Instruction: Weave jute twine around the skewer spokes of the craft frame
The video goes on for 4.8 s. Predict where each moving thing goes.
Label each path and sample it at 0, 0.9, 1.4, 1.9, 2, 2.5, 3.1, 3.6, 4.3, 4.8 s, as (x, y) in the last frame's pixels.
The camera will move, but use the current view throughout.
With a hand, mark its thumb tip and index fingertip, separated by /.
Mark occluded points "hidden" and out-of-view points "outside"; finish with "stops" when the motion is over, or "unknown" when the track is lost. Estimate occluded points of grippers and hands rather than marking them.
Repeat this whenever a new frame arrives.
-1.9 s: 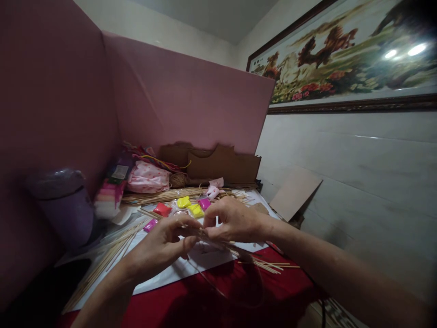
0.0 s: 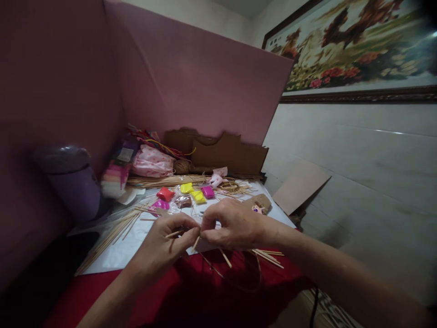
fan-shaped skewer and jute craft frame: (201, 235) (198, 238) (198, 240) (199, 241) (199, 241) (202, 241) (213, 238) (212, 237) (213, 238) (206, 245)
floral hot glue gun: (259, 210) (259, 210) (259, 210) (259, 210) (259, 210) (259, 210) (264, 219) (264, 217) (290, 201) (249, 238)
jute twine strand: (239, 288) (242, 289) (242, 290) (241, 289) (241, 289) (246, 291) (251, 285) (252, 285) (247, 286) (239, 285)
left hand: (202, 230)/(204, 236) (199, 238)/(201, 242) (200, 239)/(202, 243) (201, 240)/(205, 244) (201, 241)/(206, 243) (200, 241)/(201, 249) (203, 245)/(205, 247) (204, 244)/(205, 246) (207, 244)/(209, 247) (208, 245)/(213, 252)
right hand: (209, 234)/(205, 237) (206, 240)/(206, 243) (206, 242)/(206, 246) (207, 244)/(209, 246) (207, 243)/(209, 246) (214, 230)/(215, 236) (264, 230)/(264, 218) (265, 226)/(265, 219) (288, 215)/(284, 222) (260, 260)/(257, 263)

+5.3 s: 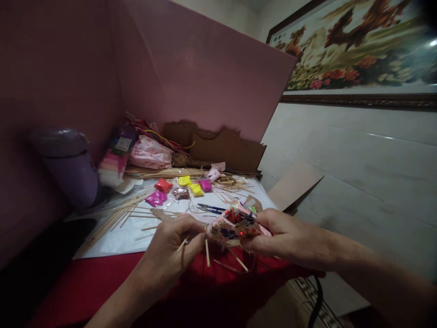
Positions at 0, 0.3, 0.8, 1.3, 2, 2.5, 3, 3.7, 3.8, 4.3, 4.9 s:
floral hot glue gun: (236, 225) (237, 225) (239, 225) (241, 225) (241, 225) (242, 227) (242, 227) (244, 226) (244, 227) (246, 227) (247, 231)
right hand: (245, 244)/(249, 251) (245, 243)/(249, 251) (244, 242)/(248, 251) (247, 245)/(248, 250) (249, 245)/(250, 249) (247, 245)/(251, 253) (248, 247)/(253, 255) (252, 247)/(255, 253) (251, 247)/(256, 254) (256, 247)/(257, 252) (263, 256)/(267, 259)

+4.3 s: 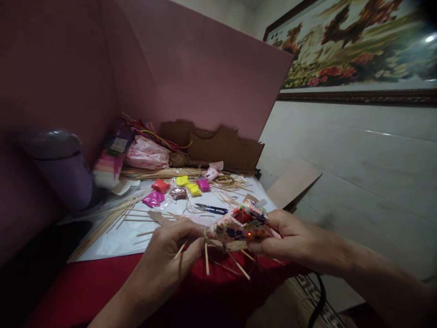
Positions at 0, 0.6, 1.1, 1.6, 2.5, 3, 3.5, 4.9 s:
fan-shaped skewer and jute craft frame: (202, 237) (202, 237) (208, 236) (209, 232) (211, 234) (206, 235) (207, 236) (210, 238)
floral hot glue gun: (241, 227) (243, 231) (285, 177) (257, 212) (260, 203) stops
left hand: (208, 239)/(214, 243) (208, 239)/(212, 246) (205, 240)/(209, 245) (203, 240)/(207, 243) (206, 242)/(212, 243) (205, 243)/(211, 247) (202, 247)/(212, 247) (206, 250)/(214, 252)
right hand: (251, 247)/(253, 252) (259, 256)/(263, 259) (276, 193)/(273, 205) (263, 219)/(263, 213) (238, 225)/(236, 230) (214, 246)/(213, 248) (217, 245)/(216, 249) (220, 259)/(214, 259)

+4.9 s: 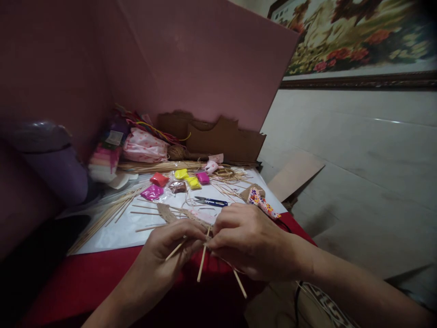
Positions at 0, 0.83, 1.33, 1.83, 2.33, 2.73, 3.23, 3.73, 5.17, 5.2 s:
fan-shaped skewer and jute craft frame: (207, 231) (198, 223) (206, 212) (201, 184) (198, 192) (194, 194) (211, 165) (213, 156) (231, 138) (230, 139)
jute twine strand: hidden (244, 282) (244, 274) (181, 217) (175, 216) (177, 220) (182, 229) (197, 210) (185, 203) (182, 204)
left hand: (203, 243)/(211, 245) (162, 240)/(175, 237) (105, 232)/(152, 187) (155, 177)/(151, 175) (160, 180)/(169, 178) (164, 181)/(168, 181) (185, 195)/(188, 190) (191, 194)/(195, 198) (217, 198)/(225, 199) (216, 198)/(225, 196)
right hand: (217, 252)/(211, 252) (238, 193)/(237, 217) (228, 185)/(221, 186) (223, 166)/(219, 166) (217, 179)/(216, 181) (212, 177)/(207, 180) (224, 156)/(220, 157) (227, 148)/(223, 151) (246, 135)/(239, 137) (245, 136)/(238, 138)

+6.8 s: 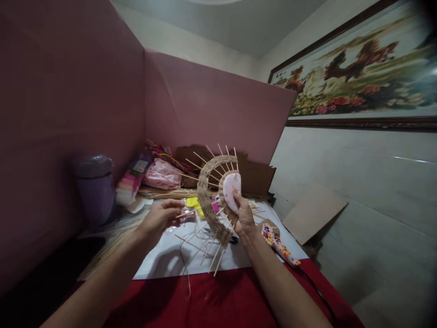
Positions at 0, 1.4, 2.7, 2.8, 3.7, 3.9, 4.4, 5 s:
fan-shaped skewer and jute craft frame: (217, 193) (218, 205) (216, 207) (216, 207) (220, 207) (220, 205) (221, 205) (215, 208)
jute twine strand: (183, 253) (203, 243) (208, 252) (208, 253) (211, 255) (211, 258) (209, 258) (200, 239)
left hand: (184, 209)/(183, 206) (202, 237)/(198, 245) (208, 243)/(203, 252) (209, 245)/(207, 251) (211, 245)/(207, 245) (213, 247)/(204, 252) (210, 243)/(202, 250) (200, 227)/(194, 236)
right hand: (232, 191)/(230, 189) (232, 199)/(229, 199) (231, 202)/(229, 201) (232, 202)/(229, 201) (235, 204)/(232, 202) (237, 204)/(234, 203) (238, 203)/(233, 200) (231, 204)/(227, 203)

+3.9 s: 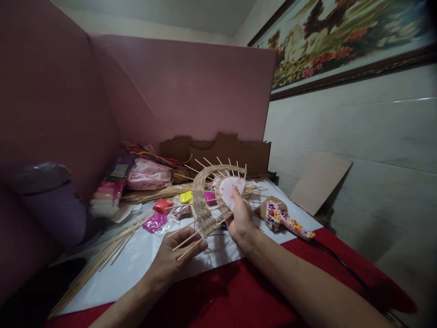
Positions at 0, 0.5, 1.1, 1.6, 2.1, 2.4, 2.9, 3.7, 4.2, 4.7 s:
fan-shaped skewer and jute craft frame: (213, 193) (214, 193) (207, 198) (208, 202) (203, 204) (203, 205) (201, 207) (199, 206) (199, 208) (198, 210)
jute twine strand: (208, 255) (207, 256) (193, 237) (185, 224) (175, 216) stops
left hand: (208, 242)/(200, 250) (204, 238)/(198, 248) (190, 223)/(187, 233) (182, 222)/(181, 226) (170, 218)/(172, 216) (172, 219)/(173, 216) (177, 218)/(176, 226) (179, 218)/(177, 228) (175, 214)/(175, 222) (174, 214)/(175, 220)
right hand: (231, 187)/(228, 187) (232, 186)/(227, 184) (225, 189)/(219, 188) (223, 191)/(220, 190) (219, 190)/(216, 190) (219, 191)/(214, 190) (218, 191)/(211, 191) (217, 192)/(211, 192) (216, 193)/(207, 193) (215, 194)/(208, 197)

